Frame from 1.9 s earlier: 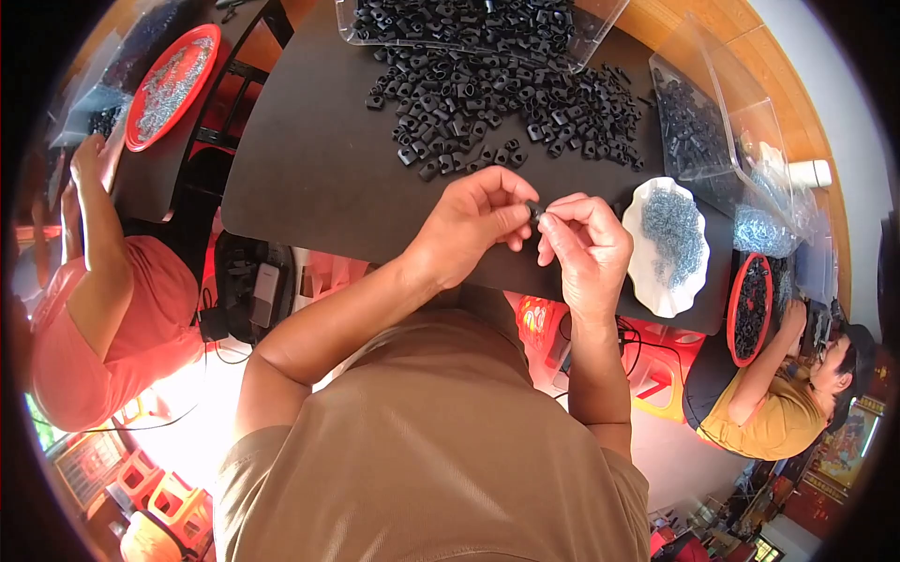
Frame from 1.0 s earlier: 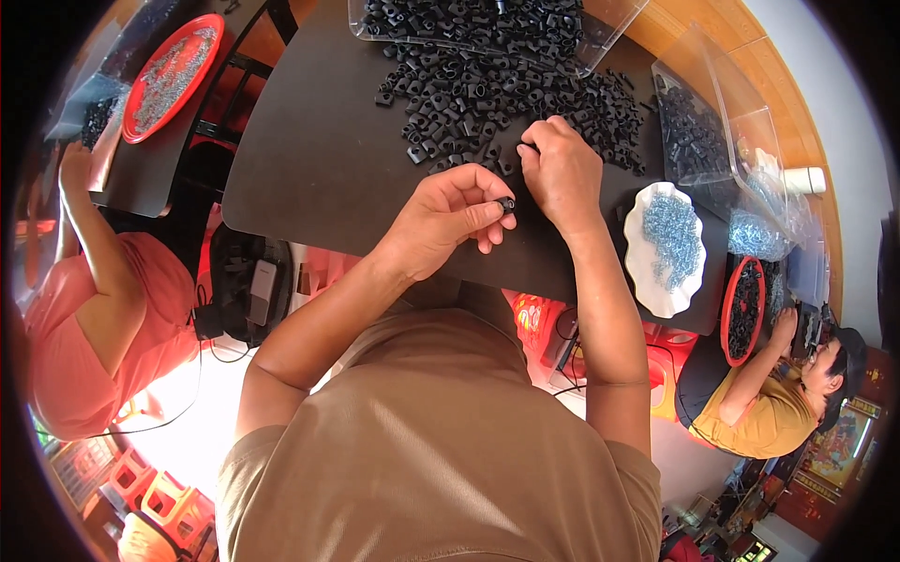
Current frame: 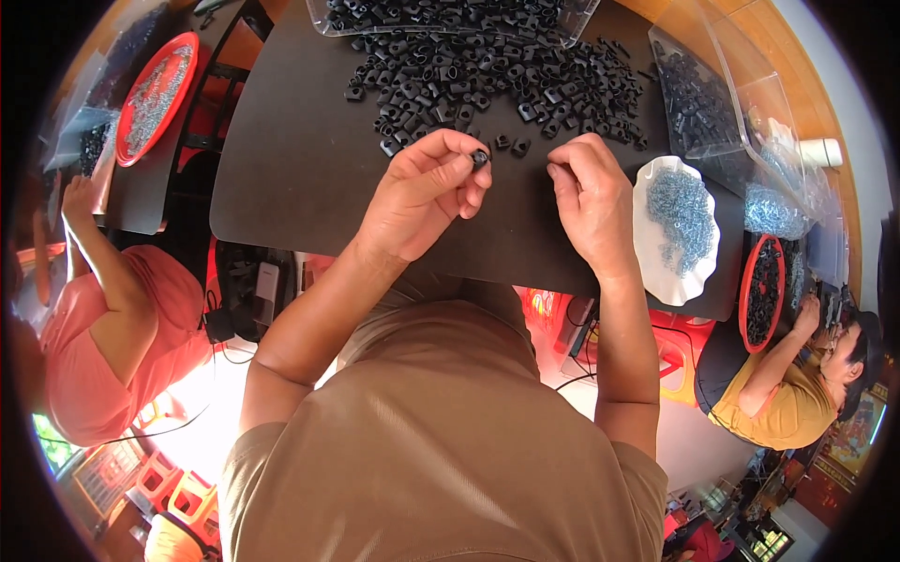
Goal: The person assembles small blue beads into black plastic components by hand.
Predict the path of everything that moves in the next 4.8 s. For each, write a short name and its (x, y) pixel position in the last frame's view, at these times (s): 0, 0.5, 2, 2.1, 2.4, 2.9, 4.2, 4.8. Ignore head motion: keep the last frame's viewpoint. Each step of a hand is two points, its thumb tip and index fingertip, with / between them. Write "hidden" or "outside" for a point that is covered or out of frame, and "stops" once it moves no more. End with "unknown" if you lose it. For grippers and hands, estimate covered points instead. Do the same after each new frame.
black plastic housing: (480, 157) (477, 155) (492, 175) (494, 176) hidden hidden hidden hidden
small blue bead: hidden hidden hidden hidden hidden hidden (574, 197) (546, 195)
left hand: (469, 159)/(481, 156) (459, 154)/(474, 148) (487, 173)/(492, 171) (488, 172)/(493, 171) (498, 174)/(499, 161) (515, 145)/(516, 141) (534, 183)/(538, 172) (522, 196)/(528, 184)
right hand: (557, 172)/(561, 165) (515, 137)/(510, 134) (501, 169)/(511, 179) (504, 168)/(513, 178) (732, 134)/(737, 131) (704, 238)/(706, 233) (598, 196)/(590, 197) (560, 192)/(556, 196)

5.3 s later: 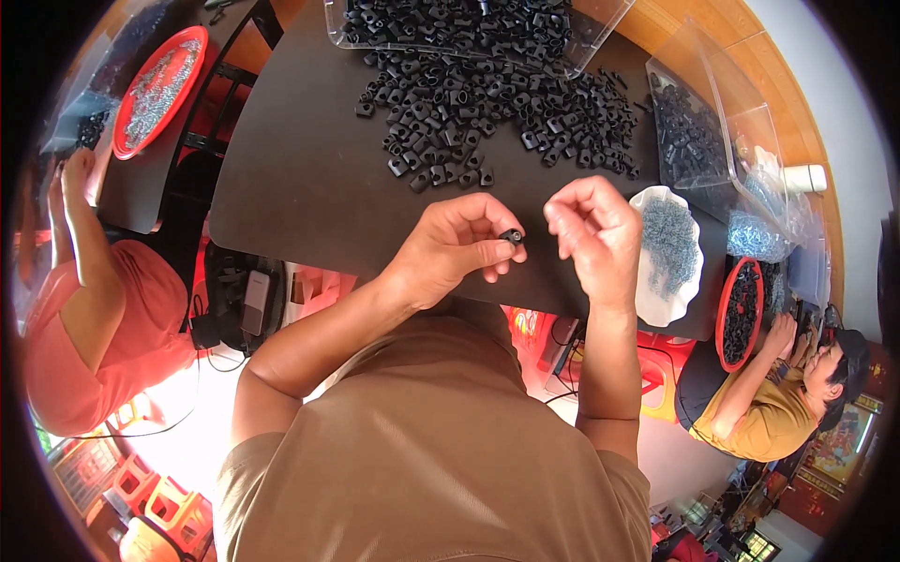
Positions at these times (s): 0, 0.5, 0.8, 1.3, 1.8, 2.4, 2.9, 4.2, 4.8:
black plastic housing: (512, 236) (470, 217) (471, 214) (498, 205) (505, 210) (505, 218) (506, 211) hidden hidden
left hand: (512, 248)/(514, 237) (470, 228)/(471, 216) (471, 223)/(476, 214) (488, 197)/(498, 194) (496, 201)/(500, 198) (499, 213)/(501, 210) (500, 212)/(503, 211) (543, 236)/(553, 223) (542, 235)/(549, 219)
right hand: (549, 207)/(557, 209) (512, 132)/(507, 117) (522, 120)/(525, 113) (536, 206)/(535, 198) (527, 210)/(530, 213) (524, 218)/(529, 221) (512, 217)/(520, 221) (648, 286)/(652, 278) (650, 293)/(655, 291)

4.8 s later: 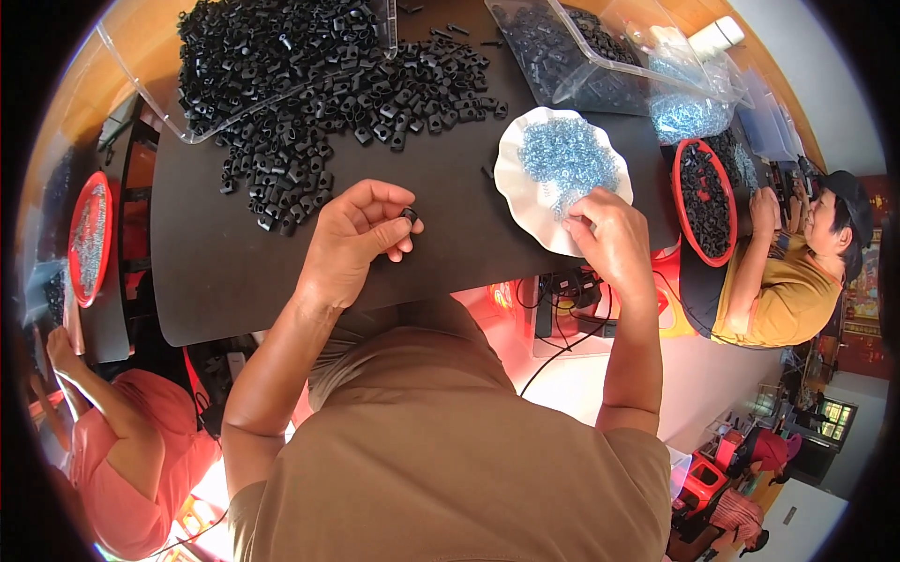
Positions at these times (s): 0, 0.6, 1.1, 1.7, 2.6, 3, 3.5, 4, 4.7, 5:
black plastic housing: (408, 215) (412, 218) (409, 232) (372, 226) (345, 220) (342, 222) (354, 228) (356, 234) (371, 230) hidden
small black plastic insert: hidden hidden hidden hidden hidden (364, 139) (365, 218) (364, 230) hidden hidden
left hand: (407, 222)/(411, 202) (407, 232)/(414, 206) (404, 236)/(409, 225) (375, 235)/(378, 222) (340, 227)/(343, 213) (337, 228)/(342, 214) (346, 231)/(357, 221) (351, 235)/(361, 224) (367, 238)/(379, 226) (364, 221)/(360, 196)
right hand: (575, 222)/(580, 218) (544, 198)/(553, 196) (471, 204)/(474, 199) (382, 231)/(387, 227) (356, 130)/(360, 124) (369, 138)/(368, 134) (368, 215)/(374, 207) (366, 233)/(377, 227) (381, 232)/(388, 227) (613, 55)/(615, 43)

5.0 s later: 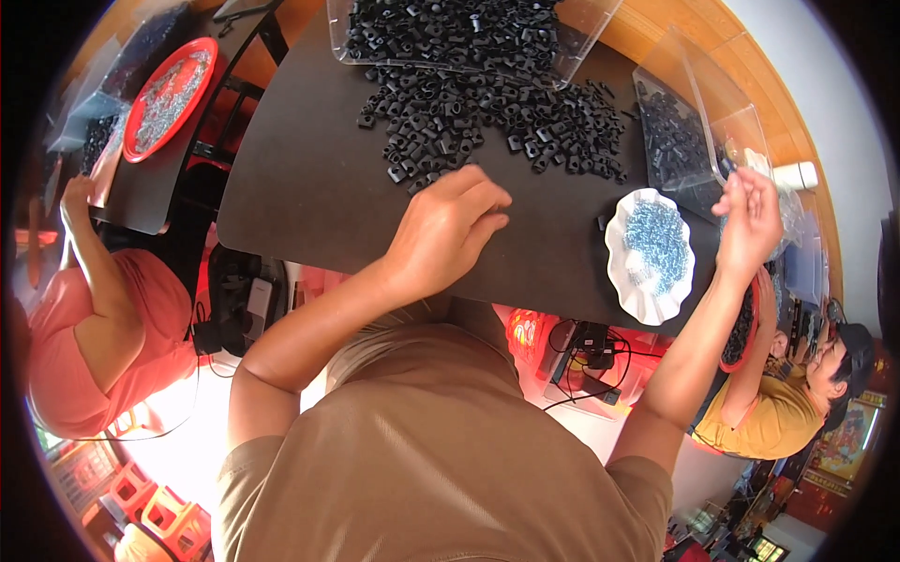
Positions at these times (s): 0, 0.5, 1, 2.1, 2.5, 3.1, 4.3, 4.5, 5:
black plastic housing: hidden hidden hidden hidden hidden (517, 226) (477, 193) stops
small blue bead: hidden hidden hidden (652, 257) (626, 259) (530, 228) hidden hidden hidden
left hand: (495, 218)/(504, 196) (532, 172)/(536, 168) (518, 166)/(529, 164) (501, 168)/(518, 136) (516, 172)/(526, 158) (514, 239)/(522, 228) (481, 203)/(486, 198) stops
right hand: (730, 177)/(734, 168) (693, 250)/(696, 243) (632, 273)/(634, 271) (656, 267)/(655, 258) (630, 265)/(630, 259) (539, 232)/(537, 227) (513, 141)/(515, 132) (514, 127)/(516, 128) (522, 133)/(523, 129)

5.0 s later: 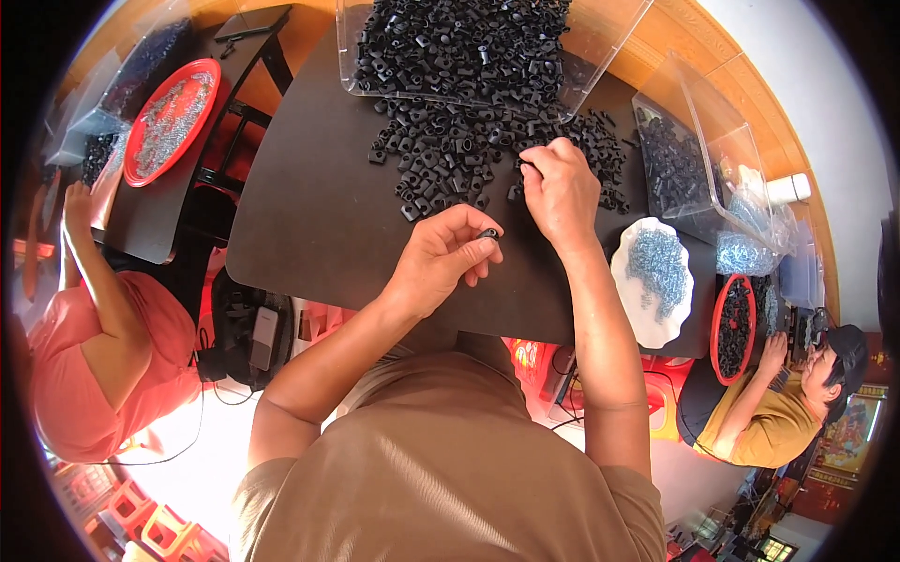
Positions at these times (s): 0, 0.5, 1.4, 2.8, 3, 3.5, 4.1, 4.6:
left hand: (492, 241)/(496, 236) (484, 232)/(497, 225) (488, 245)/(491, 242) (491, 222)/(499, 213) (492, 221)/(499, 213) (515, 231)/(531, 220) (521, 245)/(518, 238) (518, 238)/(519, 238)
right hand: (529, 167)/(530, 163) (530, 155)/(534, 157) (517, 231)/(527, 246) (699, 209)/(704, 203) (734, 187)/(743, 177) (648, 315)/(652, 313) (642, 311)/(646, 303) (667, 303)/(671, 296)

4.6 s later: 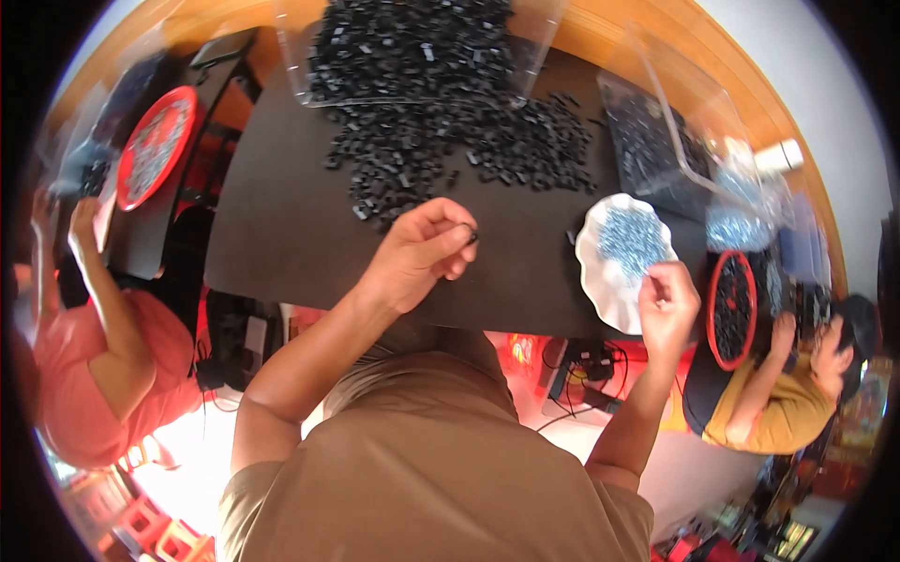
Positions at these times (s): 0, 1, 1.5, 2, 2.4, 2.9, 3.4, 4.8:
black plastic housing: (471, 235) (460, 257) (462, 257) (431, 241) (432, 241) (432, 236) (434, 237) (429, 245)
left hand: (464, 228)/(466, 228) (457, 260)/(466, 256) (457, 262)/(461, 257) (428, 243)/(432, 245) (431, 246)/(436, 242) (429, 236)/(437, 239) (429, 236)/(439, 235) (423, 243)/(425, 242)
right hand: (645, 283)/(648, 275) (469, 263)/(478, 261) (471, 261)/(481, 259) (453, 176)/(458, 169) (437, 164)/(447, 161) (472, 186)/(474, 176) (470, 202)/(475, 195) (432, 245)/(446, 248)

